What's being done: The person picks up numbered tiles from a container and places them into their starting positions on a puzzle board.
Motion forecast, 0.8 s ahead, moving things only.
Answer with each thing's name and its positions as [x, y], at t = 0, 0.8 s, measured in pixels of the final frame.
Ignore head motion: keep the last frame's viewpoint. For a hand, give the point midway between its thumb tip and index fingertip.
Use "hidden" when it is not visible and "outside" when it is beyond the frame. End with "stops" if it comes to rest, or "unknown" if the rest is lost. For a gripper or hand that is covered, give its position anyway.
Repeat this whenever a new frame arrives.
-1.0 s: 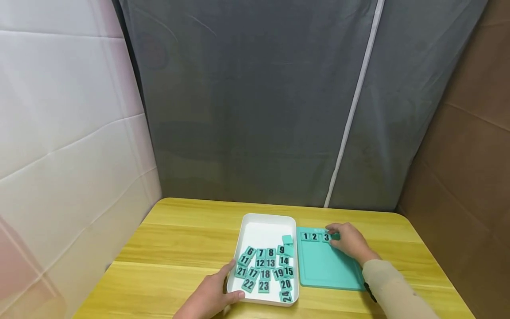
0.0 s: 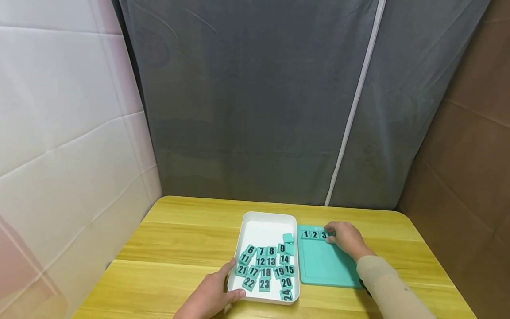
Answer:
right hand: [313, 234] [305, 228]

